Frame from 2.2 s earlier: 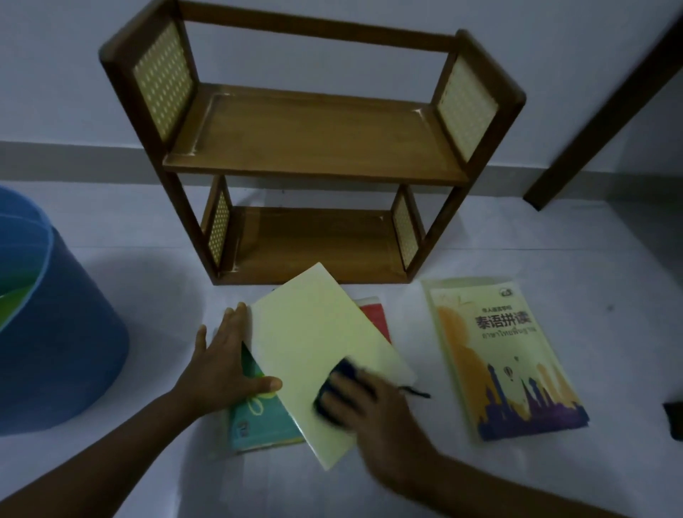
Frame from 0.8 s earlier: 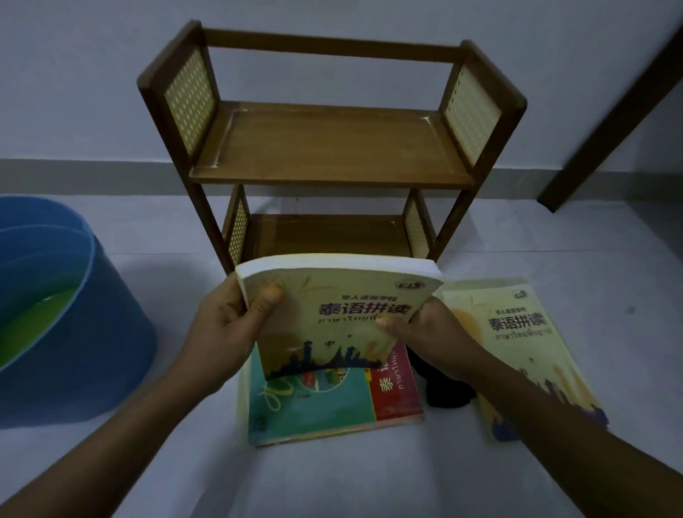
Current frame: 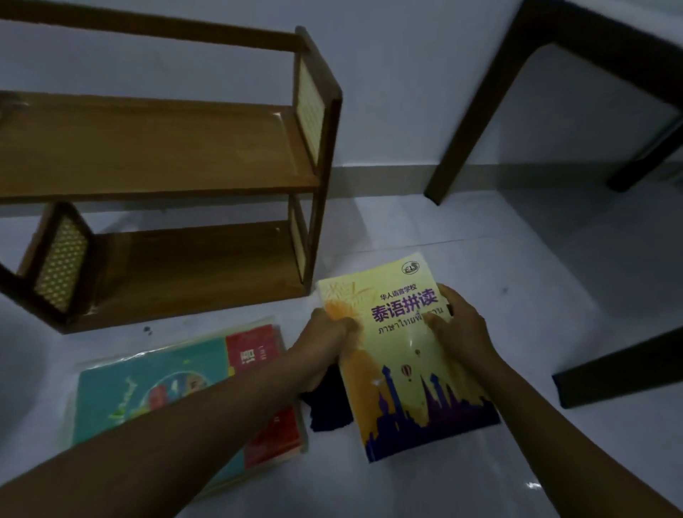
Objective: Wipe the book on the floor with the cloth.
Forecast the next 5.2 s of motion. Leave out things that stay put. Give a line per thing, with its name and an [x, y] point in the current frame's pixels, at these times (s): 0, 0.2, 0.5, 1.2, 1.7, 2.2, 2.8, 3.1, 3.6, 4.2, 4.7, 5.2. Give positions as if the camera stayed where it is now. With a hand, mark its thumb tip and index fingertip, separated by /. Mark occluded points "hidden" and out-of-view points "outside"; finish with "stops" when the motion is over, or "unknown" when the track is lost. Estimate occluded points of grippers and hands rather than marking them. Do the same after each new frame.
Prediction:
dark blue cloth: [329, 404] [329, 404] [329, 404] [321, 373] [165, 428] [91, 443] [227, 359] [193, 458] [307, 381] [304, 378] [296, 381] [311, 425]
teal and red Thailand book: [184, 397] [184, 397] [184, 397] [184, 397] [184, 397] [184, 397] [184, 397] [184, 397] [184, 397] [200, 413] [192, 407] [174, 363]
left hand: [353, 323]/[356, 318] [372, 321]/[368, 311] [331, 349]/[321, 300] [125, 505]/[110, 396] [124, 511]/[109, 390] outside/[88, 390] outside/[99, 396] [124, 512]/[106, 388] [184, 488]/[191, 410] [175, 503]/[203, 405] [149, 485]/[200, 399] [77, 387]/[108, 374]
right hand: [426, 310]/[426, 287] [439, 317]/[434, 298] [374, 358]/[378, 319] [330, 388]/[327, 362] [178, 474]/[149, 431] [99, 496]/[59, 454] [251, 373]/[228, 340] [232, 484]/[186, 463] [318, 400]/[310, 360] [322, 402]/[309, 361] [322, 405]/[299, 365] [255, 346]/[246, 332]

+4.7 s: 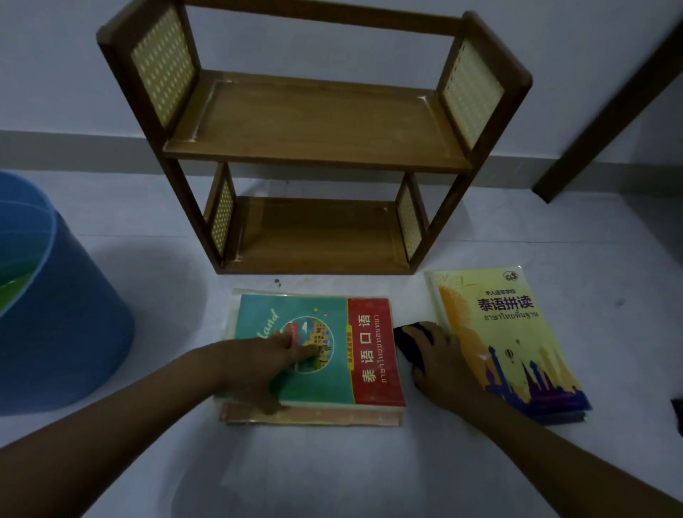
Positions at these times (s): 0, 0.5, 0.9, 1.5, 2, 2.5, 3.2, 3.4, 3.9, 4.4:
dark blue cloth: [411, 344] [425, 385] [425, 385] [344, 343] [305, 314] [305, 382] [426, 376] stops
teal and red Thailand book: [318, 349] [325, 306] [318, 362] [312, 368] [312, 368] [312, 368] [317, 357] [366, 309] [320, 305] [516, 334]
left hand: [284, 403]/[321, 345] [275, 309]/[285, 305] [279, 399]/[266, 413] [271, 369]/[257, 315] [267, 385]/[251, 313] [263, 392]/[248, 312] [303, 407]/[328, 386] [291, 300]/[320, 276] [272, 301]/[288, 291] [466, 311]/[471, 301]
right hand: [419, 372]/[403, 333] [378, 306]/[367, 293] [344, 313]/[346, 286] [358, 359]/[339, 332] [315, 336]/[292, 307] [320, 398]/[287, 384] [421, 350]/[408, 311] [383, 334]/[386, 274] [365, 321]/[360, 303] [556, 310]/[555, 280]

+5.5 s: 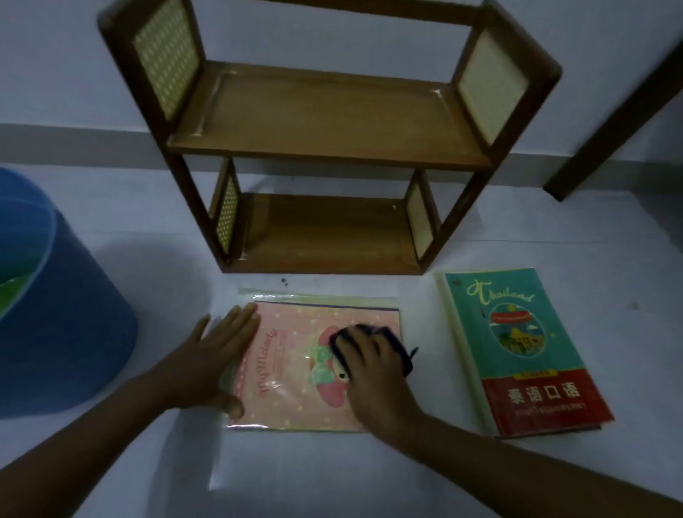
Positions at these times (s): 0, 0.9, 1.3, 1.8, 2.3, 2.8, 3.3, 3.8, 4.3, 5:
dark blue cloth: [368, 348] [326, 326] [402, 342] [407, 342] [434, 347] [407, 328] [296, 350] [289, 295] [388, 337] [435, 381]
pink My Melody notebook: [317, 366] [317, 366] [317, 366] [305, 347] [314, 341] [296, 372] [296, 372] [296, 372] [296, 372] [332, 294]
left hand: [251, 411]/[252, 310] [229, 414]/[236, 315] [239, 406]/[250, 320] [304, 399]/[315, 376] [274, 345]/[276, 371] [267, 396]/[244, 311] [268, 396]/[245, 309] [270, 399]/[239, 309] [257, 431]/[264, 330] [273, 298]/[289, 283]
right hand: [349, 375]/[337, 341] [327, 341]/[312, 311] [409, 366]/[398, 330] [406, 362]/[406, 317] [360, 322]/[359, 300] [413, 340]/[416, 304] [306, 356]/[288, 329] [302, 304]/[290, 275] [400, 355]/[393, 325] [382, 302]/[378, 280]

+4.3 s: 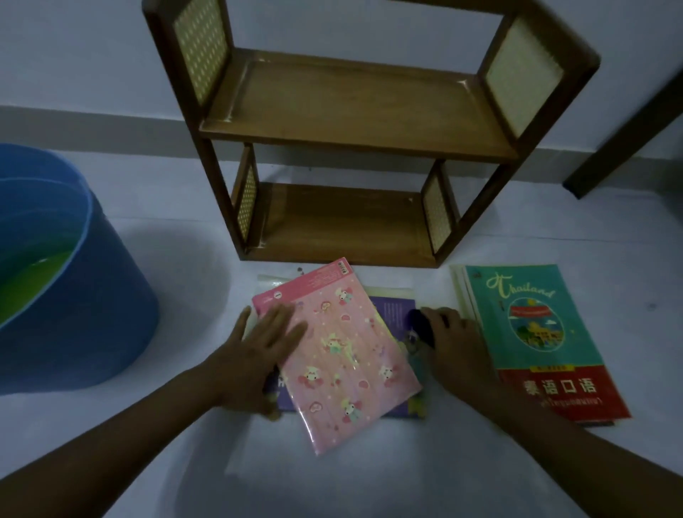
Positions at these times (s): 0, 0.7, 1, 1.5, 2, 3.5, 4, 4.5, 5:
dark blue cloth: [422, 327] [467, 374] [467, 374] [467, 374] [460, 334] [333, 279] [428, 327] [439, 332] [444, 357]
pink My Melody notebook: [335, 350] [377, 281] [432, 282] [549, 337] stops
purple Thai textbook in plastic sleeve: [393, 320] [393, 320] [393, 320] [393, 320] [393, 320] [393, 320] [393, 320] [356, 339] [403, 306]
left hand: [292, 408]/[301, 313] [330, 278]/[341, 266] [399, 238]/[389, 233] [513, 295]/[514, 290] [328, 398]/[312, 304] [283, 402]/[271, 304] [284, 397]/[270, 315] [335, 395]/[329, 362] [352, 283]/[358, 276]
right hand: [431, 346]/[424, 316] [422, 291]/[418, 269] [509, 268]/[510, 237] [605, 310]/[603, 295] [461, 348]/[458, 324] [338, 300]/[330, 265] [432, 341]/[427, 314] [444, 350]/[440, 320] [430, 309]/[461, 278]

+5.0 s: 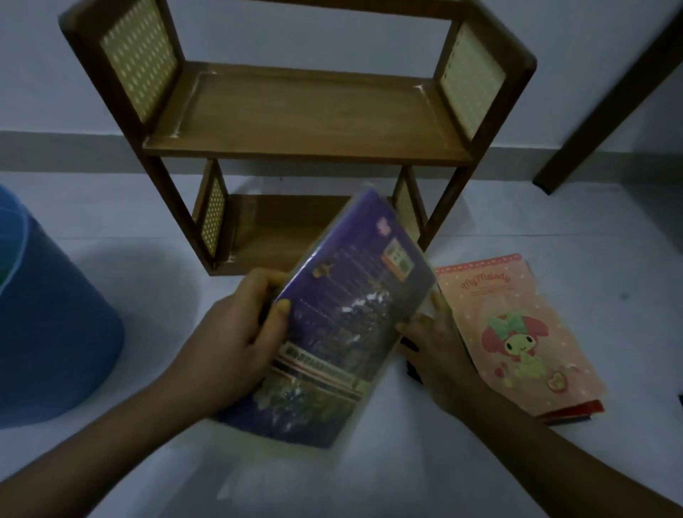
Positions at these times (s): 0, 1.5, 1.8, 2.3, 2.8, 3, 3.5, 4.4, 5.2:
dark blue cloth: [412, 365] [312, 325] [252, 366] [264, 302] [324, 337] [287, 409] [397, 345] [397, 364] [397, 364]
purple Thai textbook in plastic sleeve: [331, 326] [303, 377] [303, 377] [303, 377] [303, 377] [303, 377] [303, 377] [306, 373] [327, 258]
left hand: [297, 300]/[304, 292] [261, 396]/[252, 317] [260, 401]/[247, 304] [240, 409]/[223, 310] [260, 390]/[246, 310] [270, 388]/[251, 313] [261, 452]/[286, 384] [266, 427]/[287, 393] [238, 223]/[262, 243]
right hand: [395, 317]/[426, 283] [324, 342]/[310, 307] [280, 384]/[246, 356] [291, 312]/[269, 284] [351, 361]/[336, 322] [314, 446]/[286, 412] [413, 375]/[405, 337] [351, 365]/[356, 375] [459, 223]/[386, 231]

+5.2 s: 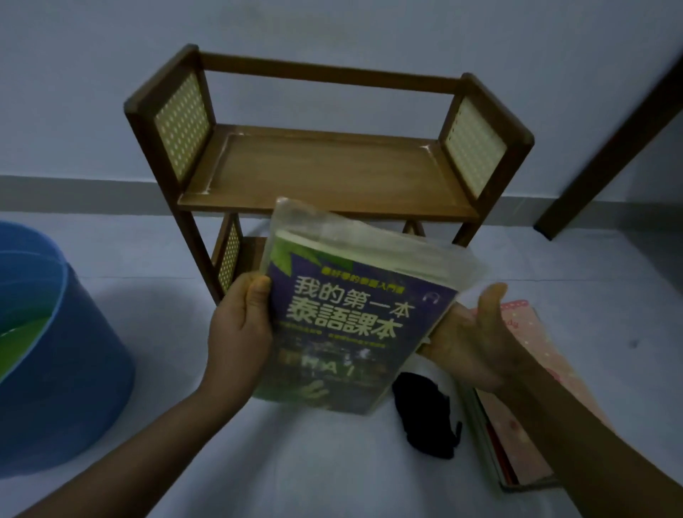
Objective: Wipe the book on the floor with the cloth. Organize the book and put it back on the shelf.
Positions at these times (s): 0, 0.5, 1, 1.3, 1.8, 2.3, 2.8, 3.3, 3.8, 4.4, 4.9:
dark blue cloth: [426, 414] [426, 414] [426, 414] [426, 414] [384, 381] [320, 363] [292, 398] [417, 403] [473, 404] stops
teal and red Thailand book: [504, 459] [504, 459] [504, 459] [504, 459] [504, 459] [504, 459] [504, 459] [504, 459] [504, 459] [504, 459] outside
pink My Melody notebook: [544, 374] [544, 374] [544, 374] [544, 374] [544, 374] [544, 374] [544, 374] [544, 374] [528, 386] [551, 392] [619, 391]
purple Thai textbook in plastic sleeve: [347, 318] [315, 335] [317, 380] [323, 411] [316, 412] stops
left hand: [260, 279]/[280, 296] [224, 330]/[247, 335] [264, 349]/[262, 349] [270, 380]/[258, 393] [271, 407]/[268, 358] [258, 388]/[264, 352] [259, 379]/[264, 342] [275, 420]/[259, 355] [501, 375]/[454, 351] [494, 364]/[472, 363] [570, 363]/[569, 350]
right hand: [467, 282]/[395, 283] [374, 337]/[366, 326] [368, 349]/[372, 326] [353, 366]/[357, 349] [394, 379]/[398, 348] [324, 382]/[326, 341] [306, 417]/[289, 386] [405, 415]/[409, 379] [538, 365]/[556, 372] [561, 368]/[558, 374] [626, 375]/[620, 365]

